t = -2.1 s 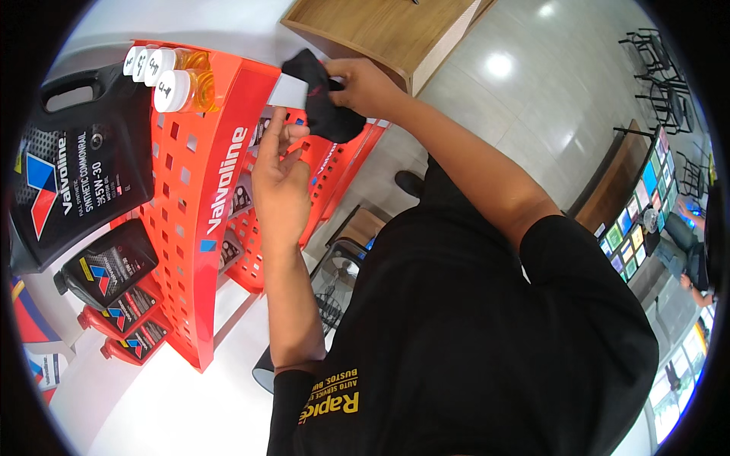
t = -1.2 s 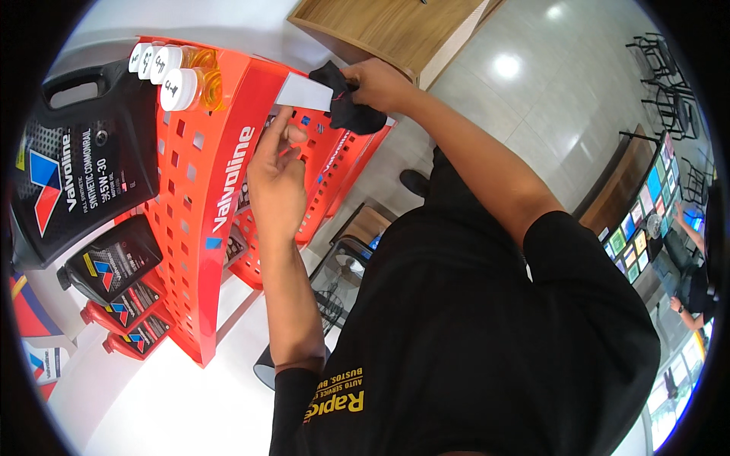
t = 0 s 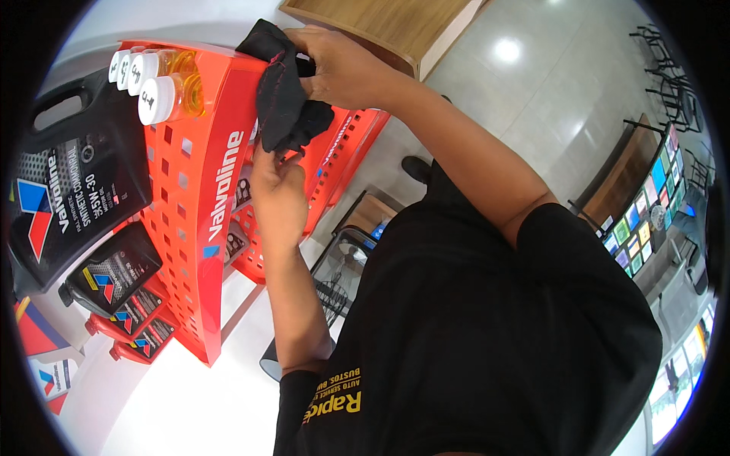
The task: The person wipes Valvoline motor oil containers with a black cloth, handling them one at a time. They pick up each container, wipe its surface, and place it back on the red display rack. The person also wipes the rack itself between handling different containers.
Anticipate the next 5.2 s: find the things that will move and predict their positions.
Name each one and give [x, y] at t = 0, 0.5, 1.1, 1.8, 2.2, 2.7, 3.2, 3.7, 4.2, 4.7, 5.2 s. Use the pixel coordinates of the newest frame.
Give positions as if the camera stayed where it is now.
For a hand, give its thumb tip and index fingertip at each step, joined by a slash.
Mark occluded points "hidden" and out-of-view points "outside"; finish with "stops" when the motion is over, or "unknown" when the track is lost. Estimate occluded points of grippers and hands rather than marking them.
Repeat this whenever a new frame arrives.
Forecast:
black cloth: [285, 91] [350, 99] [316, 101] [306, 92] [354, 95] [332, 80] [284, 70] [306, 82] [382, 81] [343, 139] [316, 202]
left hand: [296, 169]/[283, 114] [324, 178]/[318, 133] [358, 188]/[366, 132] unknown
right hand: [279, 89]/[271, 55] [361, 102]/[339, 80] [326, 90]/[275, 106] [309, 91]/[267, 93] [358, 87]/[318, 91] [331, 77]/[342, 74] [278, 68]/[281, 64] [300, 87]/[290, 81] [373, 64]/[373, 68] [331, 133]/[325, 127] [330, 188]/[317, 182]

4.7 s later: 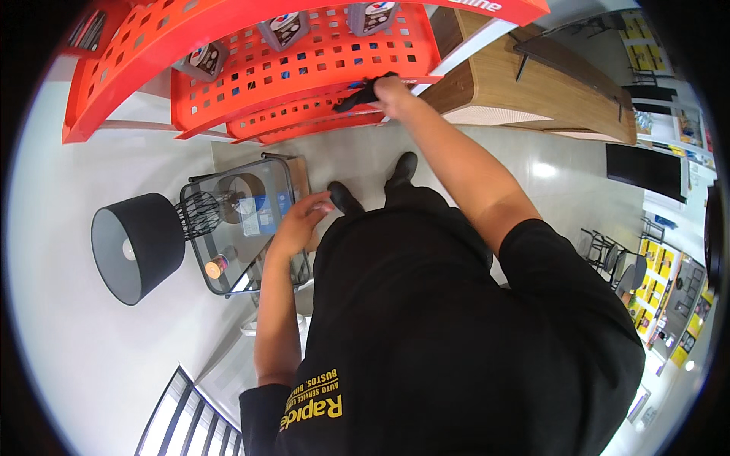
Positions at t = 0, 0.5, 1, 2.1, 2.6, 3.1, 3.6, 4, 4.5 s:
black cloth: [363, 95] [314, 107] [345, 79] [212, 123] [223, 116] [185, 123] [198, 120] [208, 121] [195, 123]
left hand: [321, 209]/[328, 196] [298, 206]/[303, 190] [313, 170]/[314, 155] [227, 137]/[239, 133] [218, 127]/[219, 132] [173, 134]/[171, 137] [184, 129]/[183, 135] [192, 135]/[188, 140] [185, 128]/[181, 139]
right hand: [363, 82]/[361, 75] [344, 105]/[334, 94] [361, 91]/[350, 73] [223, 128]/[215, 112] [232, 112]/[232, 98] [248, 116]/[246, 106] stops

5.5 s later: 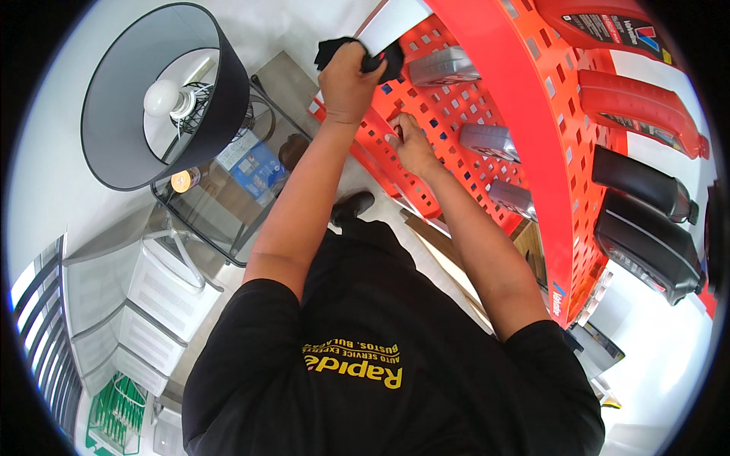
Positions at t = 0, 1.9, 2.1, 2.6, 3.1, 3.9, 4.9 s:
black cloth: [363, 57] [349, 83] [347, 72] [400, 18] [340, 94] [333, 162] [350, 199]
silver Valvoline oil bottle: [443, 67] [443, 67] [443, 67] [443, 67] [443, 67] [443, 67] [407, 168]
left hand: [386, 60]/[364, 58] [359, 72]/[331, 65] [367, 70]/[344, 49] [427, 13]/outside [339, 79]/[328, 61] [305, 118]/[338, 125] [346, 187]/[339, 147]
right hand: [389, 136]/[393, 128] [387, 140]/[391, 129] [386, 141]/[390, 131] [386, 136]/[390, 126] [387, 136]/[390, 127] [465, 88]/[475, 78] [423, 140]/[413, 124]

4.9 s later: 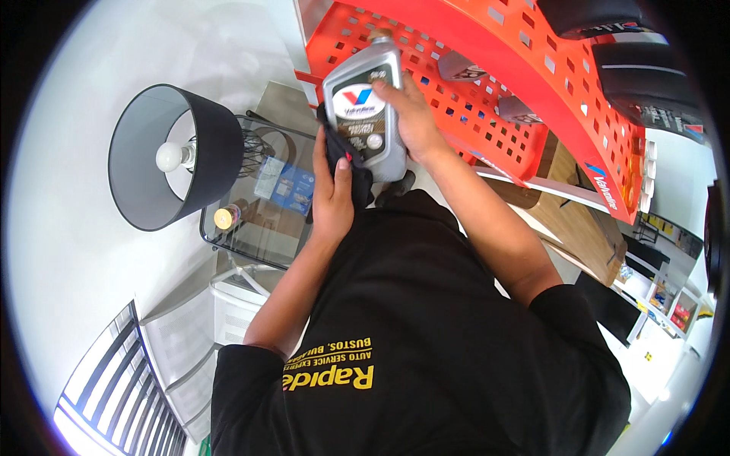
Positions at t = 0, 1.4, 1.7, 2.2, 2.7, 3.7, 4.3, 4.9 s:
black cloth: [346, 165] [369, 102] [377, 119] [318, 104] [312, 109] [467, 171] [470, 182] [401, 61]
silver Valvoline oil bottle: [365, 112] [332, 127] [311, 130] [348, 155] [328, 150] [369, 45] [357, 42] [352, 89]
left hand: [333, 156]/[318, 128] [295, 127]/[327, 115] [275, 134]/[305, 117] [294, 135]/[333, 117] [281, 136]/[313, 117] [372, 28]/[365, 16] [360, 19]/[360, 7] [350, 80]/[324, 75]
right hand: [376, 85]/[371, 79] [365, 76]/[357, 72] [379, 126]/[371, 110] [318, 118]/[316, 73] [312, 124]/[319, 76] [469, 143]/[456, 147] [479, 153]/[462, 152] [404, 32]/[411, 23]

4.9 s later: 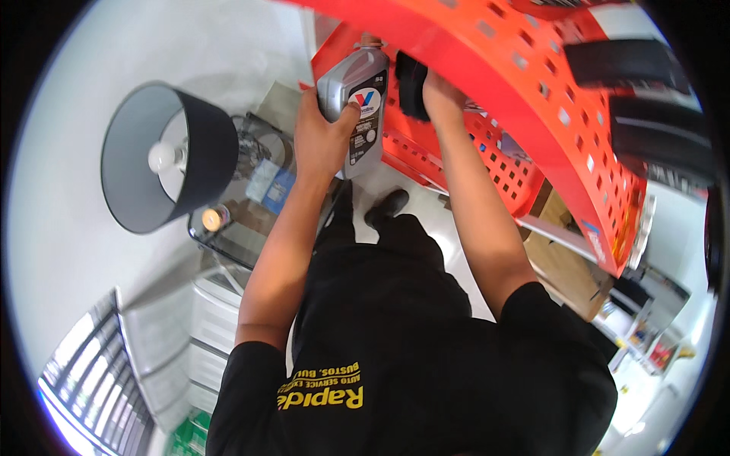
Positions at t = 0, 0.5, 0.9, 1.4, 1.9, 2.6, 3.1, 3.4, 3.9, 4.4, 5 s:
black cloth: [412, 85] [390, 38] [430, 45] [411, 102] [432, 134] [455, 169] [467, 196] [478, 214] [505, 193] [475, 196] [415, 222]
silver Valvoline oil bottle: [357, 111] [346, 128] [344, 121] [385, 64] [390, 58] [395, 52] stops
silver Valvoline oil bottle: [474, 107] [474, 107] [474, 107] [474, 107] [474, 107] [474, 107] [474, 107] [473, 112] [477, 172] [476, 256] [406, 260]
left hand: [356, 102]/[330, 91] [340, 126]/[318, 121] [348, 127]/[322, 117] [375, 35]/[353, 20] [397, 47]/[389, 23] [402, 46]/[396, 23] [418, 77]/[409, 51] [479, 85]/[485, 67] [460, 136]/[463, 133] [443, 203]/[459, 184] [372, 215]/[392, 200]
right hand: [420, 56]/[428, 46] [355, 50]/[351, 27] [398, 38]/[414, 21] [398, 114]/[386, 103] [430, 137]/[422, 126] [463, 165]/[458, 151] [479, 189]/[474, 173] [493, 205]/[487, 188] [495, 215]/[507, 190] [448, 214]/[467, 178] [409, 227]/[432, 187]

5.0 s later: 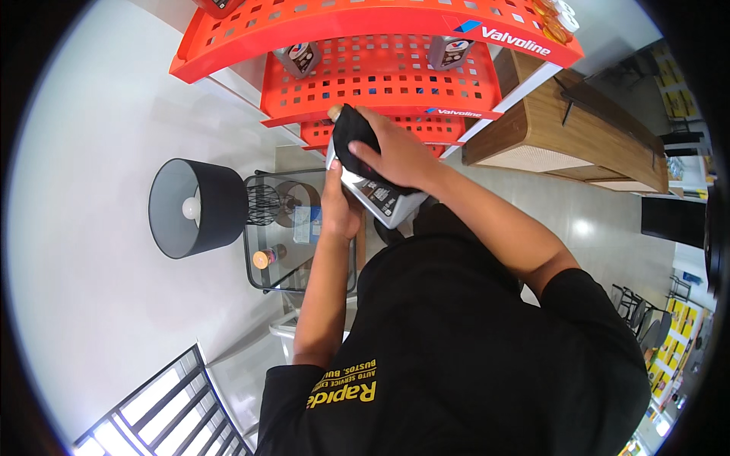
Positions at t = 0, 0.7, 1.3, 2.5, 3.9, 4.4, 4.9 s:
black cloth: [363, 146] [389, 156] [405, 85] [391, 93] [467, 120] [490, 133] [427, 130]
silver Valvoline oil bottle: [372, 177] [339, 145] [309, 161] [337, 96] [378, 56] stops
silver Valvoline oil bottle: [449, 52] [449, 52] [449, 52] [449, 52] [449, 52] [450, 69] [399, 115]
left hand: [327, 159]/[349, 148] [308, 152]/[317, 136] [286, 166]/[287, 164] [321, 83]/[308, 88] [435, 59]/[414, 35] [438, 42]/[429, 29] [384, 108]/[405, 109]
right hand: [355, 149]/[359, 116] [399, 121]/[375, 131] [402, 69]/[403, 70] [381, 96]/[374, 89] [483, 116]/[473, 107] [501, 132]/[494, 118] [404, 154]/[408, 116]

